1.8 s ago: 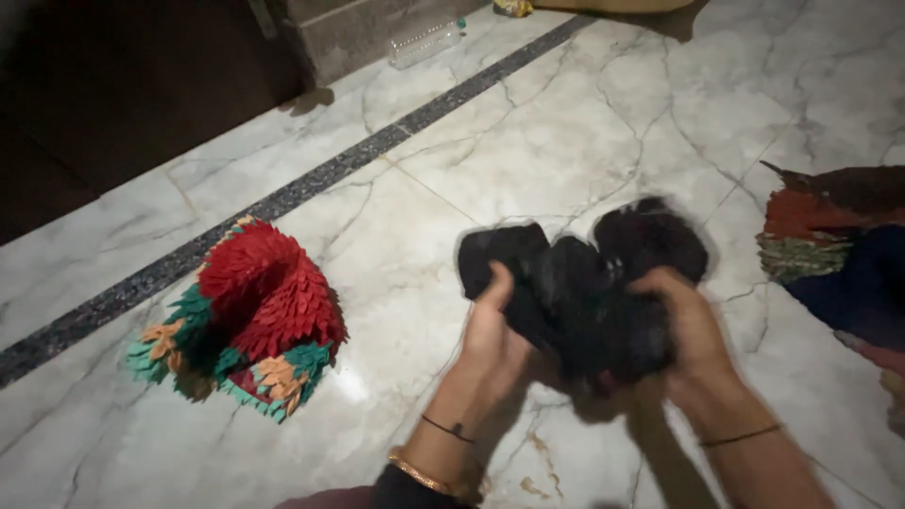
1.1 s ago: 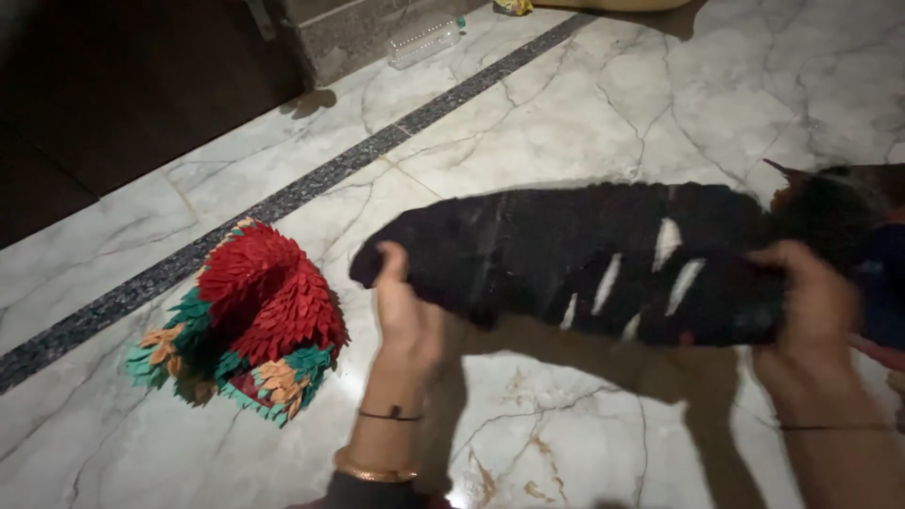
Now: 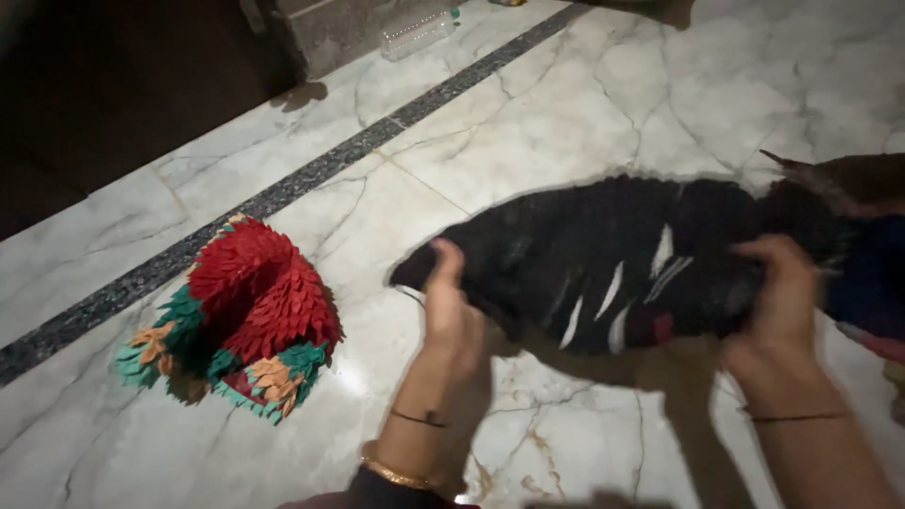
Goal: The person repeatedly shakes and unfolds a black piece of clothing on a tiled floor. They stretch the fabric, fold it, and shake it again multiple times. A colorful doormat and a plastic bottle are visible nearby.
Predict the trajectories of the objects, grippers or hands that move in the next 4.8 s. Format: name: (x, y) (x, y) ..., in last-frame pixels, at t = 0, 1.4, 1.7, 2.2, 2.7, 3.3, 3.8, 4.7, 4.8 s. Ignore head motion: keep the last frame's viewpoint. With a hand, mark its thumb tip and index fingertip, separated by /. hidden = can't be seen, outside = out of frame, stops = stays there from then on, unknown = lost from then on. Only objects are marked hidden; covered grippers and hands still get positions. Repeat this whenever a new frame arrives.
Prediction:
black cloth with white streaks: (601, 262) (602, 288) (587, 281) (582, 306) (582, 317) (585, 312) (584, 290) (585, 270) (578, 254)
left hand: (446, 240)/(501, 235) (482, 265)/(509, 250) (444, 243)/(489, 223) (510, 261)/(541, 260) (537, 279)/(557, 273) (544, 280)/(559, 267) (536, 293)/(544, 279) (388, 236)/(423, 214) (382, 238)/(422, 217)
right hand: (738, 244)/(726, 233) (701, 263)/(684, 259) (717, 244)/(704, 243) (635, 274)/(626, 278) (611, 295)/(600, 295) (612, 286)/(600, 293) (603, 292)/(595, 287) (770, 228)/(752, 229) (798, 232)/(771, 231)

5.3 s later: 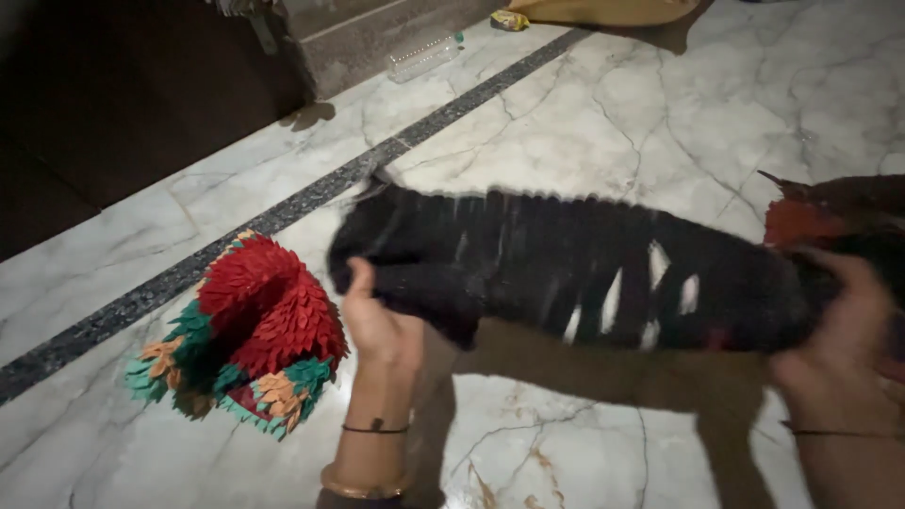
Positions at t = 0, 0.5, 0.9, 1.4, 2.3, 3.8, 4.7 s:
black cloth with white streaks: (573, 269) (587, 255) (573, 339) (576, 313) (586, 261) (579, 326) (593, 301)
left hand: (366, 250)/(410, 222) (396, 246)/(438, 217) (507, 291)/(521, 271) (530, 303)/(539, 288) (353, 248)/(405, 214) (525, 289)/(538, 279) (441, 261)/(485, 245)
right hand: (795, 249)/(768, 243) (759, 251)/(739, 244) (607, 299)/(593, 302) (607, 305)/(590, 306) (798, 247)/(760, 240) (641, 281)/(623, 281) (711, 259)/(680, 243)

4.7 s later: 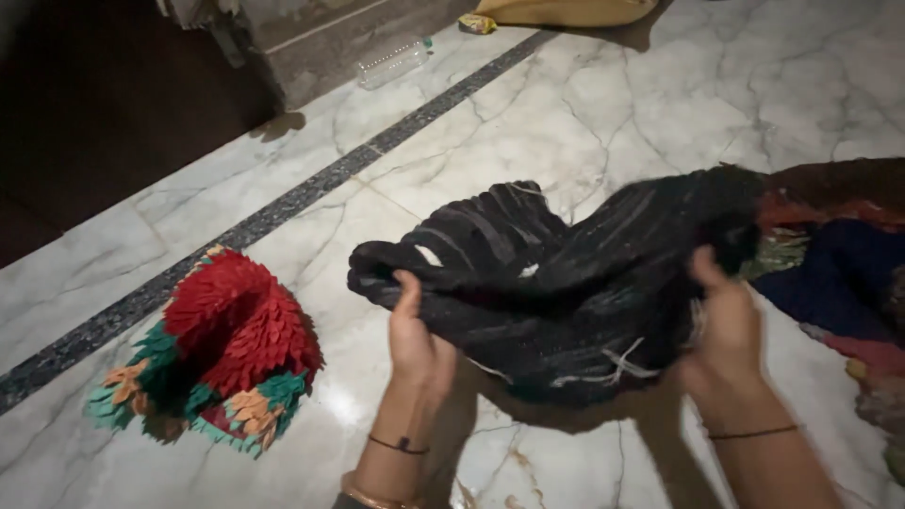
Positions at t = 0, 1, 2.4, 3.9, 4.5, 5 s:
black cloth with white streaks: (566, 300) (575, 262) (545, 336) (544, 308) (533, 291) (536, 282)
left hand: (413, 269)/(457, 250) (394, 263)/(450, 244) (500, 291)/(534, 282) (483, 286)/(514, 270) (475, 291)/(524, 283) (462, 282)/(512, 265)
right hand: (676, 252)/(647, 237) (751, 219)/(705, 202) (590, 288)/(572, 280) (620, 277)/(613, 261) (552, 302)/(555, 277) (586, 283)/(577, 281)

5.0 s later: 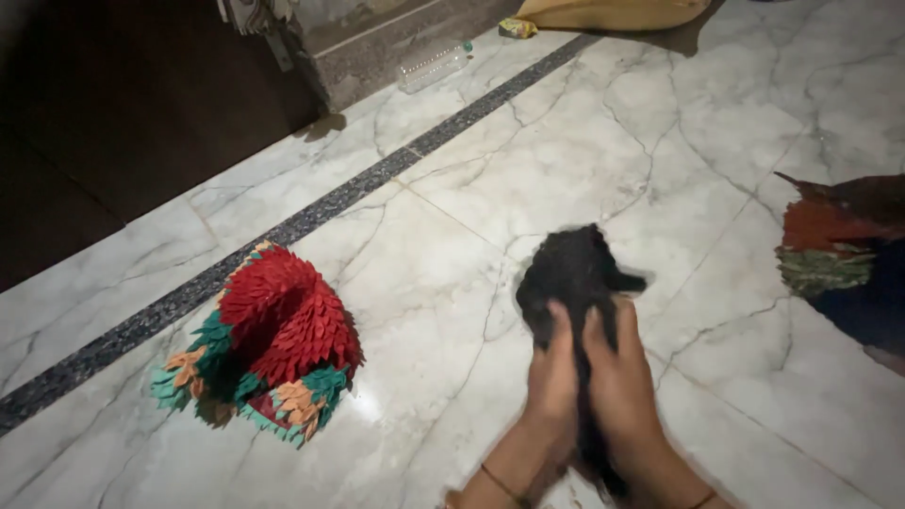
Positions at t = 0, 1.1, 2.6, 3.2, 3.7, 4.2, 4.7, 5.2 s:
black cloth with white streaks: (580, 294) (587, 331) (611, 303) (605, 301) (588, 307) (574, 330) (576, 344) (588, 359)
left hand: (505, 290)/(555, 277) (505, 297)/(535, 284) (422, 263)/(473, 243) (414, 263)/(455, 236) (417, 263)/(463, 242) (454, 268)/(494, 254) (516, 293)/(552, 280) (573, 313)/(583, 298)
right hand: (632, 298)/(622, 296) (650, 305)/(636, 296) (821, 250)/(740, 238) (847, 268)/(784, 247) (826, 257)/(758, 233) (740, 264)/(692, 256) (664, 289)/(632, 274) (628, 307)/(603, 296)

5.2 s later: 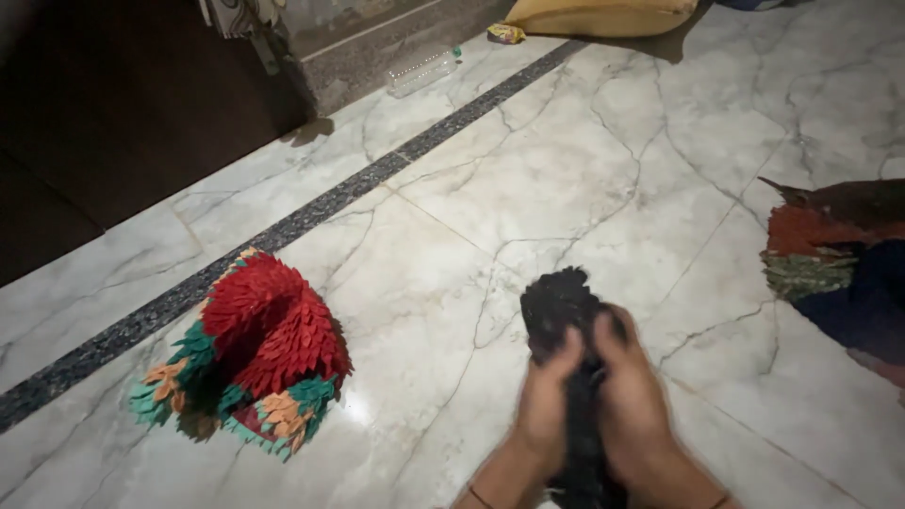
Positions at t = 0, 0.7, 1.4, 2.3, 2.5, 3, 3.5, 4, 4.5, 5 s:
black cloth with white streaks: (580, 365) (564, 346) (570, 310) (585, 371) (579, 338) (566, 331) (579, 338) (565, 309) (583, 333) (603, 321)
left hand: (564, 319)/(574, 302) (472, 286)/(519, 278) (389, 263)/(434, 243) (564, 317)/(575, 296) (456, 268)/(502, 256) (484, 283)/(526, 271) (537, 306)/(570, 295) (533, 308)/(558, 297) (500, 291)/(523, 273) (450, 282)/(474, 256)
right hand: (619, 311)/(594, 300) (696, 279)/(653, 268) (825, 258)/(767, 245) (601, 330)/(606, 307) (690, 285)/(677, 282) (637, 294)/(619, 286) (603, 306)/(598, 295) (606, 313)/(601, 301) (673, 296)/(652, 290) (689, 295)/(685, 263)

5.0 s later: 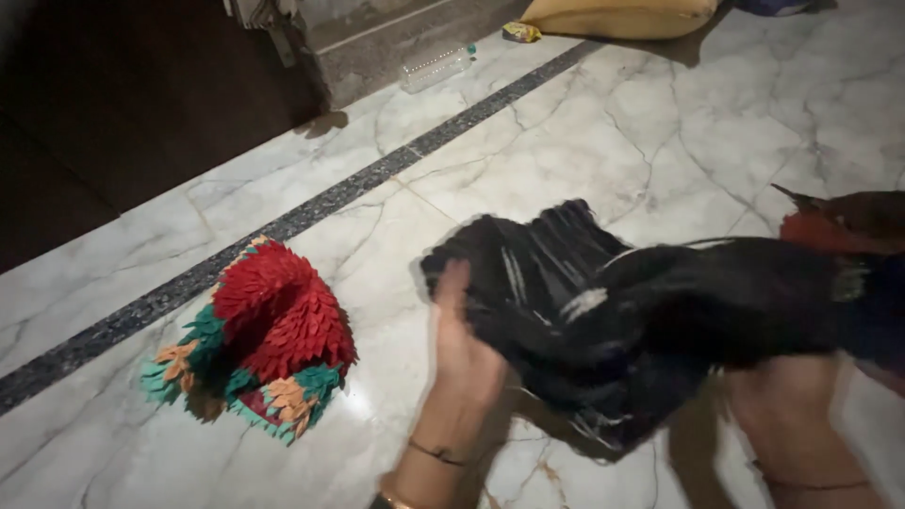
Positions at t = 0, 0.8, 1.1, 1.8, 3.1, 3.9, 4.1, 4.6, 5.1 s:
black cloth with white streaks: (622, 322) (589, 347) (634, 295) (584, 303) (572, 323) (573, 353) (608, 334) (649, 326) (604, 286)
left hand: (469, 278)/(493, 252) (509, 282)/(539, 263) (441, 262)/(478, 239) (542, 298)/(562, 282) (533, 293)/(542, 267) (554, 292)/(573, 274) (529, 263)/(539, 254) (473, 269)/(501, 263) (457, 263)/(511, 252)
right hand: (711, 300)/(708, 268) (697, 277)/(661, 280) (758, 277)/(754, 254) (644, 315)/(626, 293) (643, 300)/(610, 272) (583, 342)/(584, 300) (690, 289)/(663, 284) (703, 288)/(678, 292) (683, 272)/(643, 270)

